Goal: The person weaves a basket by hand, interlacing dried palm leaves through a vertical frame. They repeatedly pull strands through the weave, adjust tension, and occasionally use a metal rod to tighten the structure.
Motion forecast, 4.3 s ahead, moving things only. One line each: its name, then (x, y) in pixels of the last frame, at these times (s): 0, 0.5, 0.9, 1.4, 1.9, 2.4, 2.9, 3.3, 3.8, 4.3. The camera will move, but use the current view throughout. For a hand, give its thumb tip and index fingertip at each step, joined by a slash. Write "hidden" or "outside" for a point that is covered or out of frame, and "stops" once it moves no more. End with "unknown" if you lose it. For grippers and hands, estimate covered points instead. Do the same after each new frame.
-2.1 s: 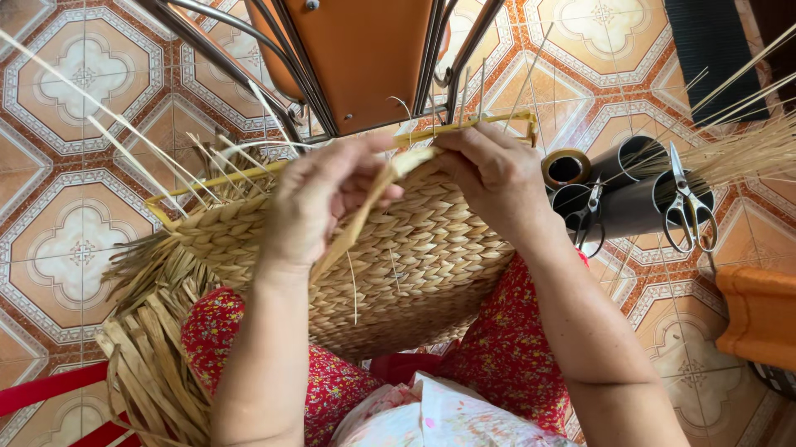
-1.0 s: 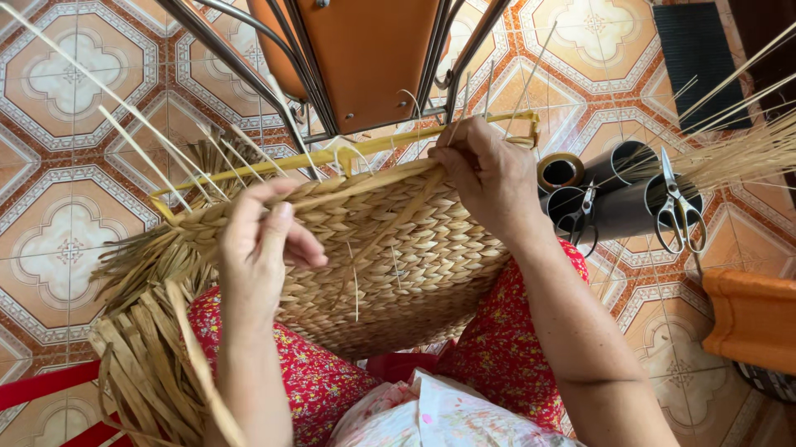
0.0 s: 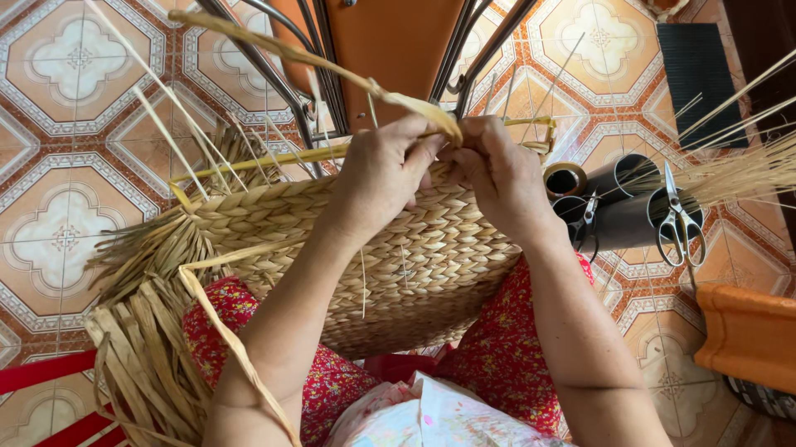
long dried palm strand: (189, 273) (224, 292) (208, 304) (173, 232) (250, 254) (187, 230) (189, 239) (195, 237) (222, 247) (238, 293)
short dried palm strand: (323, 65) (397, 176) (424, 175) (358, 193) (374, 212) (390, 232) (406, 206) (329, 80) (403, 247) (369, 188)
left hand: (438, 147)/(444, 147) (388, 176)/(375, 171) (414, 238)/(411, 181) (384, 262)/(377, 238) (442, 201)/(441, 188) (343, 206)/(350, 210) (390, 218)/(381, 207) (349, 170)/(362, 159) (419, 224)/(421, 196) (335, 206)/(326, 199)
right hand: (464, 150)/(463, 134) (446, 172)/(441, 159) (462, 165)/(465, 142) (435, 162)/(438, 153) (453, 158)/(448, 155) (435, 165)/(439, 160) (448, 191)/(436, 173) (422, 165)/(426, 155) (413, 162)/(411, 159) (424, 161)/(427, 160)

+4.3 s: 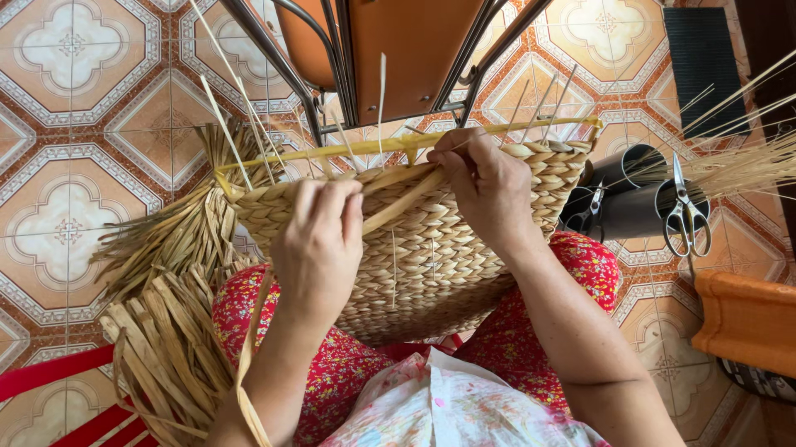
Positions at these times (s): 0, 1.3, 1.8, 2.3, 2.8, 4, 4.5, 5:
woven basket on yellow frame: (410, 242) (412, 249) (424, 243) (423, 237) (428, 238) (424, 241) (429, 239) (422, 237)
long dried palm strand: (267, 279) (243, 171) (393, 264) (428, 258) (432, 228) hidden hidden (322, 289)
short dried palm strand: (392, 178) (406, 255) (408, 248) (395, 272) (388, 287) (414, 224) stops
left hand: (358, 195)/(351, 188) (398, 185)/(389, 188) (432, 174)/(428, 165) (434, 160)/(430, 153) (448, 172)/(432, 158) (410, 173)/(403, 158) (421, 157)/(413, 159) outside
right hand: (446, 151)/(449, 150) (428, 171)/(421, 147) (475, 31)/(465, 32) (440, 153)/(425, 154) (449, 143)/(436, 140) (428, 130)/(421, 130) (427, 153)/(426, 156) (428, 141)/(428, 140)

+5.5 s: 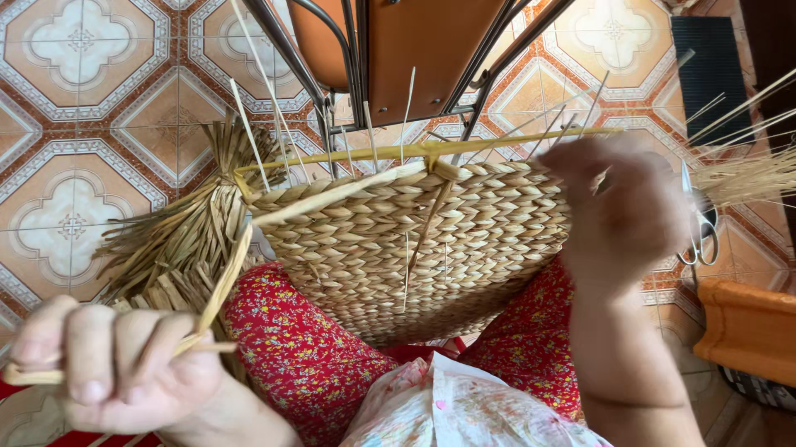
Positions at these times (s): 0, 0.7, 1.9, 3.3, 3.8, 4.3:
woven basket on yellow frame: (420, 246) (417, 249) (400, 241) (404, 230) stops
long dried palm strand: (252, 228) (291, 260) hidden (336, 216) stops
short dried palm strand: (425, 226) (425, 226) (413, 124) hidden hidden hidden
pale dried palm strand: hidden hidden hidden (141, 292) (105, 249) (12, 371)
thin pale stick: hidden hidden (411, 235) hidden (390, 255) (389, 260)
left hand: (40, 381)/(50, 380) (149, 277)/(146, 276) (409, 194)/(410, 185) (154, 316)/(158, 311) (69, 310)/(66, 302) (32, 303)/(7, 293)
right hand: (580, 144)/(566, 148) (505, 185)/(503, 171) (408, 158)/(407, 156) (469, 213)/(466, 207) (411, 242)/(405, 235) (393, 256)/(392, 235)

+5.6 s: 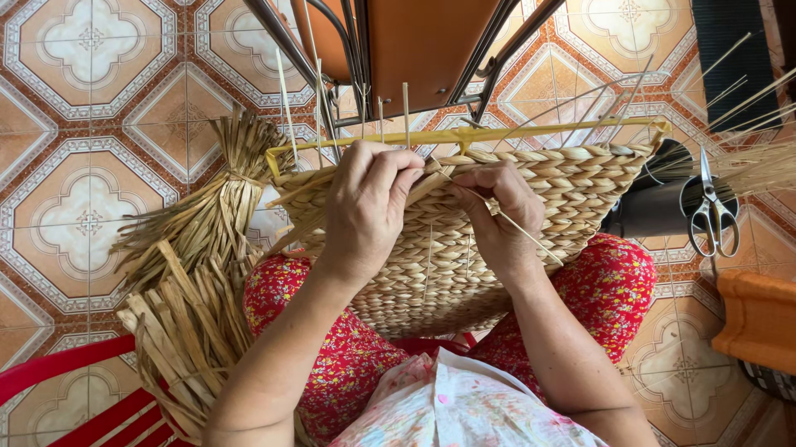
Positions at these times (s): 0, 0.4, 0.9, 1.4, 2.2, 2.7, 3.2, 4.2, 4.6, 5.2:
long dried palm strand: (298, 232) (300, 232) (300, 222) (386, 180) (383, 171) (273, 251) (295, 125) (296, 259) (296, 316) (329, 270)
pale dried palm strand: (296, 192) (282, 178) (310, 169) (346, 153) (265, 171) (268, 202) (263, 174) (373, 165) (343, 178) (291, 209)
thin pale stick: (510, 221) (494, 229) (440, 119) (441, 59) stops
left hand: (423, 170)/(415, 162) (432, 166)/(422, 155) (403, 183)/(408, 172) (376, 196)/(359, 177) (374, 161)/(369, 149) (380, 174)/(391, 153) (396, 170)/(386, 149) (399, 200)/(355, 173) (359, 189)/(351, 188) (379, 153)/(387, 112)
right hand: (455, 186)/(469, 182) (449, 193)/(453, 184) (444, 143)/(452, 138) (415, 151)/(421, 139) (422, 149)/(418, 145) (440, 156)/(440, 148) (410, 146)/(416, 137) (410, 147)/(416, 135) (385, 188)/(383, 156) (412, 144)/(410, 130)

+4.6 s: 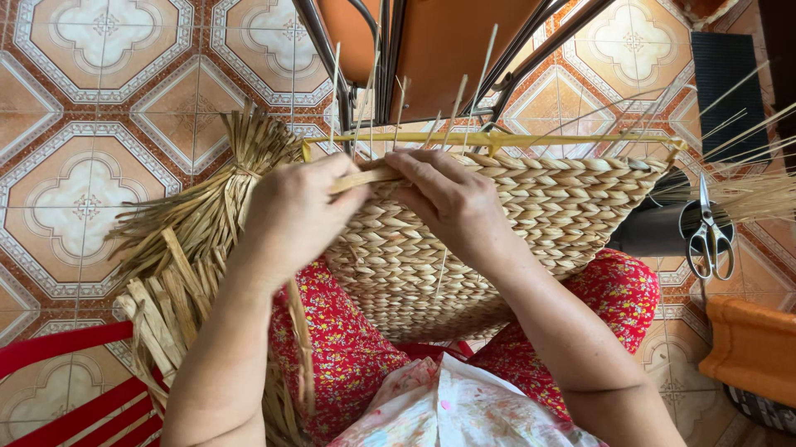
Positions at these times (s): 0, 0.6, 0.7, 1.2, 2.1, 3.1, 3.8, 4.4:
long dried palm strand: (298, 317) (330, 273) (340, 271) (345, 319) hidden (353, 276) (347, 258) (342, 243)
pale dried palm strand: (354, 181) (301, 209) (326, 232) (332, 275) (256, 197) hidden (339, 274) (215, 231)
left hand: (368, 193)/(360, 192) (390, 160)/(400, 121) (397, 153)/(406, 114) (387, 194)/(376, 170) (362, 180)/(360, 169) (360, 155)/(365, 148) (371, 181)/(375, 162) (311, 181)/(303, 168)
right hand: (397, 193)/(398, 163) (424, 153)/(423, 139) (428, 153)/(423, 136) (402, 157)/(396, 147) (414, 168)/(411, 159) (405, 160)/(401, 144) (396, 151)/(392, 137) (384, 150)/(388, 141)

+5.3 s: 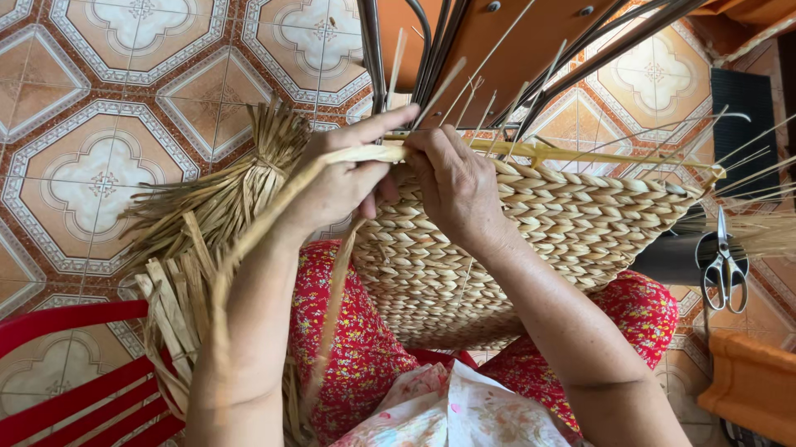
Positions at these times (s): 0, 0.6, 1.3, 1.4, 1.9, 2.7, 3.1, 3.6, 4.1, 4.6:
long dried palm strand: (336, 292) (364, 292) (284, 304) (278, 281) (338, 254) (342, 249) (333, 267) (330, 177) (313, 63) hidden
pale dried palm strand: (267, 217) (317, 248) (207, 209) (354, 174) (313, 275) (165, 86) (343, 164) (335, 161) (334, 183) (334, 200)
left hand: (389, 151)/(409, 129) (353, 168)/(343, 147) (358, 187)/(364, 176) (335, 164)/(351, 164) (374, 151)/(373, 144) (326, 182)/(293, 115) (330, 163)/(315, 160) (321, 183)/(315, 171) (359, 189)/(348, 180) (359, 131)/(376, 116)
right hand: (412, 153)/(414, 145) (397, 169)/(390, 153) (385, 184)/(386, 158) (376, 177)/(377, 155) (398, 149)/(403, 135) (377, 154)/(376, 142) (383, 144)/(390, 140) (361, 181)/(366, 153) (366, 157)/(363, 135) (385, 192)/(368, 139)

